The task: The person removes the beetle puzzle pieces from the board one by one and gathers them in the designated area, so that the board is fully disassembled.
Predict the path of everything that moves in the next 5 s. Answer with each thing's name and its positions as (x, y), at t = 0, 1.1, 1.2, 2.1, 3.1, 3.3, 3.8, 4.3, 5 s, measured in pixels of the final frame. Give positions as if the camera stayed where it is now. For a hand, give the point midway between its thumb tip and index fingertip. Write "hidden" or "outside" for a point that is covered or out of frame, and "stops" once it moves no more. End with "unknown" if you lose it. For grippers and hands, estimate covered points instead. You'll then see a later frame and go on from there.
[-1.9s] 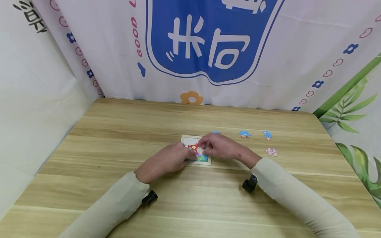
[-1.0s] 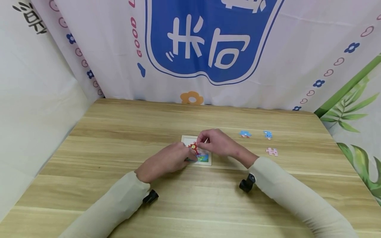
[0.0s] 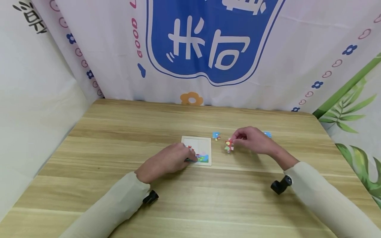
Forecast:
red and yellow center puzzle piece: (229, 146) (247, 148) (247, 147) hidden (246, 146) stops
right hand: (227, 142) (245, 145) (244, 145) (217, 148) (191, 148) (190, 148) (190, 148) (185, 145) (191, 143)

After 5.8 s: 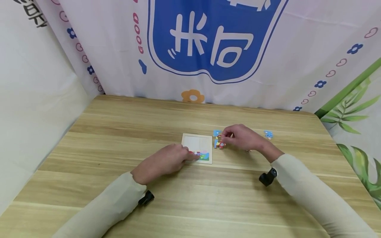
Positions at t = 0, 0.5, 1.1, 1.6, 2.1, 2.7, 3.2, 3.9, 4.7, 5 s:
blue and green corner puzzle piece: (205, 156) (205, 156) (205, 156) (205, 156) (205, 156) (204, 156) (204, 156) (205, 156) (220, 153) (241, 157)
right hand: (217, 141) (218, 140) (216, 142) (209, 144) (201, 154) (200, 156) (201, 156) (201, 150) (217, 147) (237, 150)

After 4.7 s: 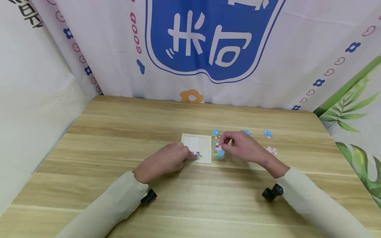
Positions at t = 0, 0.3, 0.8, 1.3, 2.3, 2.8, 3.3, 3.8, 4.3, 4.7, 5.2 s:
blue and green corner puzzle piece: (219, 153) (240, 157) (265, 161) (275, 165) stops
right hand: (216, 147) (236, 150) (260, 154) (270, 158) (268, 158) (252, 156) (211, 157) (194, 153) (192, 154) (192, 157) (194, 158)

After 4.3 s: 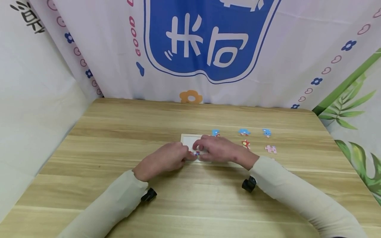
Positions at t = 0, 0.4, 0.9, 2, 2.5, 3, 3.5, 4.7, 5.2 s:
green and purple edge puzzle piece: (197, 155) (197, 155) (198, 156) (194, 156) (194, 156) (196, 155) (217, 150) (245, 160) (246, 161)
right hand: (191, 154) (192, 157) (193, 157) (194, 157) (194, 156) (196, 152) (216, 149) (243, 157) (243, 158)

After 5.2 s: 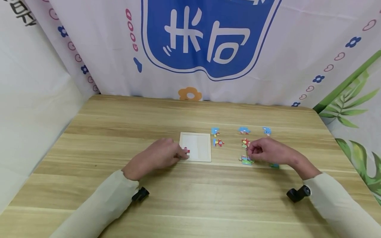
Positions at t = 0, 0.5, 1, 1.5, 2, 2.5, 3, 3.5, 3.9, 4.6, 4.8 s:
right hand: (244, 157) (244, 158) (239, 153) (211, 147) (186, 150) (186, 153) stops

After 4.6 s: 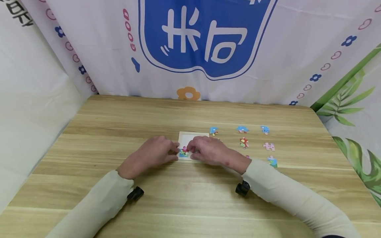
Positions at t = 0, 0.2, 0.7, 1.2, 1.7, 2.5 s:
blue-green corner puzzle piece with magenta tab: (184, 153) (184, 152) (184, 152) (183, 153) (188, 152) (218, 154)
right hand: (184, 154) (184, 154) (184, 154) (181, 151) (188, 149) (218, 151)

